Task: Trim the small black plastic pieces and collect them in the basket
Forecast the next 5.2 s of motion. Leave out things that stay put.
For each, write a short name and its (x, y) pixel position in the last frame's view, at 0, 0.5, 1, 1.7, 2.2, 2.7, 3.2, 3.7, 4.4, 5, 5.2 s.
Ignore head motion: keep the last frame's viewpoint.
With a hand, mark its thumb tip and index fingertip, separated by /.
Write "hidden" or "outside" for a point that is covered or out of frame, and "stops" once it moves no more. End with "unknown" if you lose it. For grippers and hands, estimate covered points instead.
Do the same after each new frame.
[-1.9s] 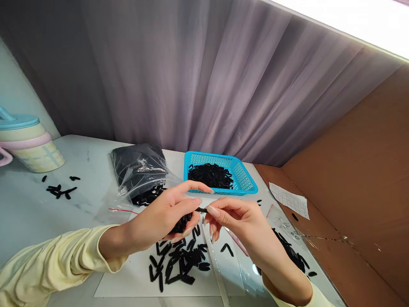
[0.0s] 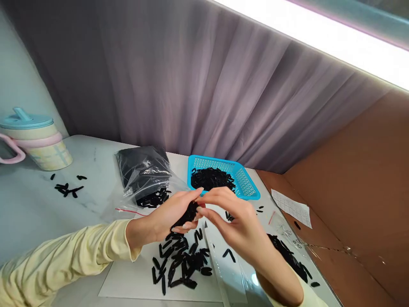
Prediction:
white-handled craft knife: (216, 267) (216, 267) (216, 267) (216, 267) (216, 267) (216, 267) (216, 267) (216, 267) (221, 268) (226, 273) (249, 232)
handful of black plastic pieces: (187, 215) (190, 217) (187, 212) (189, 213) (189, 214) (187, 215) (182, 216) (183, 222) (177, 243) (167, 253) (167, 254)
small black plastic piece: hidden (199, 208) (208, 196) (211, 196) (210, 197) (211, 197) (211, 199) (215, 207) (203, 233) (201, 237) (201, 237)
left hand: (206, 189)/(201, 212) (209, 187)/(202, 214) (210, 188)/(203, 204) (210, 191)/(206, 203) (208, 189)/(203, 208) (211, 191)/(203, 207) (210, 193)/(198, 210) (214, 205)/(209, 219) (207, 238)/(192, 253) (203, 245)/(194, 258) (203, 243)/(192, 256)
right hand: (202, 206)/(196, 205) (203, 206)/(191, 209) (214, 194)/(209, 197) (217, 192)/(216, 205) (216, 192)/(218, 214) (216, 193)/(213, 207) (215, 195)/(212, 206) (215, 198)/(221, 219) (215, 237)/(204, 228) (224, 238)/(222, 239) (221, 226)/(216, 239)

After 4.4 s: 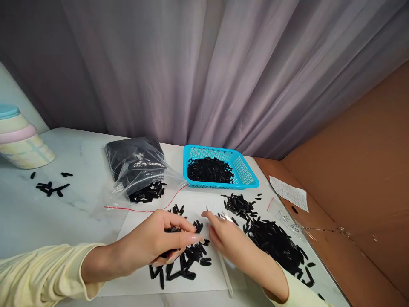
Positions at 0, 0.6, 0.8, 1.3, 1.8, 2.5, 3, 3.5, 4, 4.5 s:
white-handled craft knife: (220, 258) (225, 264) (248, 222) (243, 221) (273, 229) (271, 224) (248, 249) (238, 253) (226, 256) (219, 256)
handful of black plastic pieces: (171, 241) (159, 255) (159, 255) (163, 244) (158, 232) (157, 231) (158, 230) (159, 229) (159, 225) (160, 224)
small black plastic piece: (199, 229) (197, 234) (197, 234) (194, 230) (188, 213) (187, 211) (185, 210) (185, 211) (183, 211) (182, 208)
left hand: (203, 235)/(187, 250) (200, 243)/(189, 257) (200, 241)/(188, 255) (198, 235)/(182, 250) (192, 220)/(179, 237) (191, 218)/(178, 235) (190, 215)/(178, 234) (188, 218)/(176, 236) (188, 218)/(176, 232) (189, 213)/(178, 227)
right hand: (213, 228)/(202, 219) (222, 229)/(220, 230) (219, 218)/(214, 230) (213, 221)/(217, 229) (207, 224)/(206, 232) (205, 215)/(209, 217) (203, 225)/(207, 241) (197, 225)/(197, 242) (192, 223)/(196, 246) (192, 222)/(190, 237)

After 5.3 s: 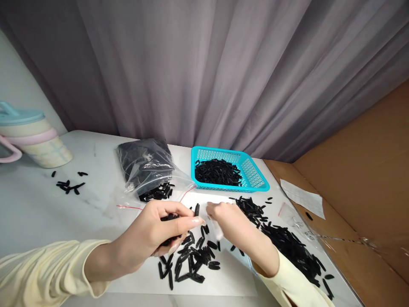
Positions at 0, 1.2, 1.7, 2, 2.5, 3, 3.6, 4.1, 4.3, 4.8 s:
white-handled craft knife: (215, 225) (189, 248) stops
handful of black plastic pieces: (170, 229) (172, 237) (170, 240) (169, 241) (167, 237) (171, 222) (178, 228) (177, 232) (175, 232) (172, 235)
small black plastic piece: (197, 210) (200, 233) (200, 233) (204, 229) (205, 227) (219, 171) hidden hidden hidden hidden
left hand: (201, 218)/(190, 235) (194, 234)/(190, 246) (193, 235)/(191, 245) (194, 237)/(203, 228) (196, 230)/(205, 228) (192, 193)/(201, 200) (194, 202)/(205, 201) (198, 201)/(210, 204) (196, 200)/(209, 203) (195, 204)/(206, 206)
right hand: (217, 211)/(215, 222) (201, 217)/(209, 240) (203, 217)/(208, 241) (204, 213)/(210, 232) (207, 215)/(213, 233) (219, 172)/(220, 175) (184, 231)/(189, 234) (199, 226)/(197, 238) (203, 224)/(198, 237) (207, 221)/(203, 239)

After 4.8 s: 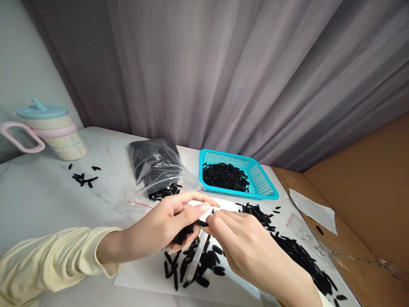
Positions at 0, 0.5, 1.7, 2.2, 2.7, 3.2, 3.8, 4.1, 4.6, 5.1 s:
handful of black plastic pieces: (183, 234) (182, 234) (179, 236) (179, 232) (181, 233) (186, 231) (183, 235) (182, 237) (181, 244) (181, 243)
small black plastic piece: (201, 223) (201, 223) (203, 224) (269, 228) hidden hidden hidden hidden hidden hidden
left hand: (207, 205)/(217, 208) (204, 207)/(212, 201) (204, 209)/(214, 209) (203, 208)/(211, 209) (203, 208)/(211, 212) (204, 197)/(211, 210) (207, 206)/(213, 204) (204, 206)/(213, 205) (204, 214)/(215, 210) (202, 214)/(215, 211)
right hand: (217, 223)/(212, 241) (218, 225)/(210, 240) (211, 230)/(208, 242) (272, 225)/(287, 244) (234, 243)/(233, 249) (215, 231)/(197, 236) (206, 228)/(205, 238) (208, 228)/(209, 239) (206, 233)/(207, 243) (212, 237)/(206, 243)

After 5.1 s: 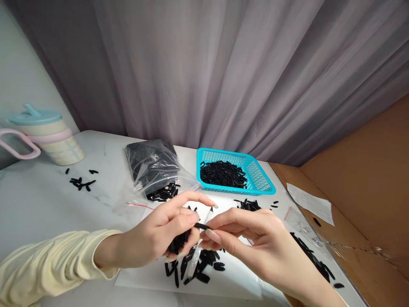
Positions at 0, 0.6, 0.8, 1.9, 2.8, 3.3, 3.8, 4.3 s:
right hand: (209, 233)/(204, 239) (203, 237)/(202, 242) (204, 238)/(200, 243) (211, 228)/(207, 231) (207, 225)/(204, 246) (207, 222)/(205, 249) stops

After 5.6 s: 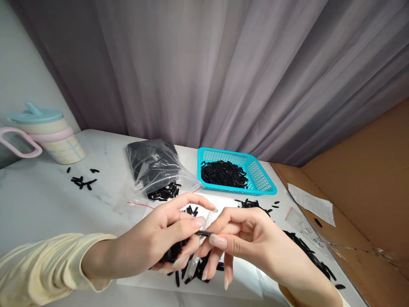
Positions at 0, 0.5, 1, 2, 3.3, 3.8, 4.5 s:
handful of black plastic pieces: (173, 251) (174, 244) (174, 244) (171, 250) (188, 244) (183, 243) (184, 237)
small black plastic piece: (203, 233) (205, 230) (205, 230) (204, 229) (197, 242) (202, 237) (211, 227)
left hand: (203, 215)/(214, 214) (206, 230)/(215, 213) (206, 236)/(215, 216) (199, 227)/(215, 215) (205, 267)/(219, 237) (206, 250)/(220, 232) (209, 229)/(217, 228)
right hand: (211, 234)/(213, 246) (211, 233)/(214, 242) (210, 230)/(215, 240) (209, 233)/(216, 242) (200, 240)/(203, 249) (209, 237)/(201, 238) (215, 230)/(215, 226)

